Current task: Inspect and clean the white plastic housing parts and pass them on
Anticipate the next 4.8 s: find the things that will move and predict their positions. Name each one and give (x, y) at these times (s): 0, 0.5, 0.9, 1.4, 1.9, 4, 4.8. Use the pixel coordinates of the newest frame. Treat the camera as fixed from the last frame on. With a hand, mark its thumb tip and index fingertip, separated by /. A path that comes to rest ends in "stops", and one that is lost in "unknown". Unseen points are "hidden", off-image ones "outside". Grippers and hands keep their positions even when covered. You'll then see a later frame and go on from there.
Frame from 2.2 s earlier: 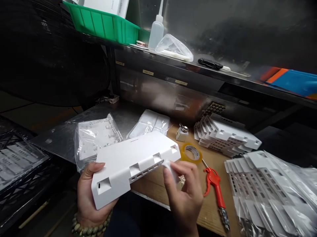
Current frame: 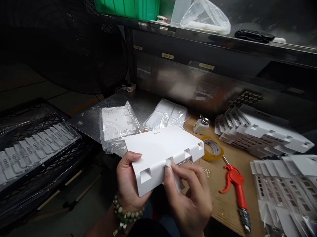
white plastic router housing: (163, 154) (165, 152) (162, 152) (166, 152) (169, 152) (178, 176) (188, 161)
small white wiping cloth: (170, 167) (174, 174) (141, 190) (127, 217) (278, 212) (258, 230) (269, 204)
left hand: (141, 153)/(148, 135) (143, 152)/(152, 136) (146, 151)/(158, 137) (147, 151)/(160, 138) (111, 138)/(145, 135) (140, 155)/(151, 145) (170, 164)/(182, 164)
right hand: (169, 172)/(171, 169) (173, 177)/(176, 176) (145, 188)/(142, 189) (134, 213)/(130, 216) (288, 212)/(272, 208) (230, 211)/(224, 204) (257, 187)/(243, 175)

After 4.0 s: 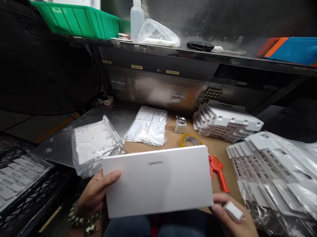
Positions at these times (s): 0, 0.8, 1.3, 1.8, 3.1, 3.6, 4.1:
white plastic router housing: (158, 182) (165, 164) (170, 152) (158, 148) (140, 160) (138, 165) (147, 180)
small white wiping cloth: (233, 211) (236, 185) (227, 171) (206, 165) (195, 169) (203, 163) (196, 148)
left hand: (113, 172)/(129, 157) (146, 173)/(157, 170) (144, 160)/(146, 144) (140, 144)/(152, 138) (112, 164)/(116, 146) (111, 168)/(120, 150) (118, 181)/(123, 155)
right hand: (209, 201)/(206, 196) (224, 172)/(215, 164) (215, 161)/(212, 165) (200, 167)/(204, 158) (197, 176)/(193, 167) (204, 167)/(202, 160) (201, 151)/(198, 145)

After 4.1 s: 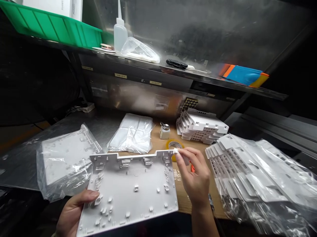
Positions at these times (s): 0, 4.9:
white plastic router housing: (131, 191) (157, 195)
left hand: (98, 198)/(105, 167) (140, 170)/(139, 174)
right hand: (180, 155)/(178, 150) (187, 193)/(178, 185)

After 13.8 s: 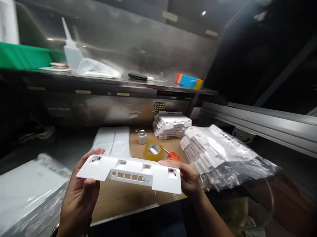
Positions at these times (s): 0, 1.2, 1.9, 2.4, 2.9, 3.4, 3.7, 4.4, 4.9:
white plastic router housing: (130, 172) (142, 181) (144, 184) (143, 190) (134, 179) (131, 181) (131, 184) (128, 183) (134, 177)
right hand: (171, 173)/(165, 165) (167, 180)/(166, 170) (176, 185)/(170, 176) unknown

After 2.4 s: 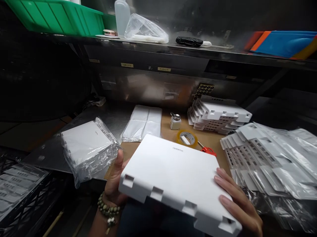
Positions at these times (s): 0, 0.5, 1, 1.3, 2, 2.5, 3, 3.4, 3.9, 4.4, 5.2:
small white wiping cloth: (186, 140) (186, 140) (186, 140) (186, 140) (186, 140) (186, 140) (184, 138) (159, 165) (181, 165) (199, 164) (188, 168)
white plastic router housing: (178, 181) (167, 164) (164, 165) (163, 167) (161, 165) (168, 163) (146, 154) (146, 150) (151, 154) (146, 153) (140, 156)
left hand: (120, 148)/(149, 150) (124, 163)/(133, 170) (116, 161)/(132, 160) (115, 165)/(127, 161) (133, 166)/(135, 166) (116, 148)/(139, 144) (126, 152)/(134, 145) (137, 147)/(143, 138) (144, 152)/(140, 134) (125, 157)/(132, 142) (112, 163)/(112, 145)

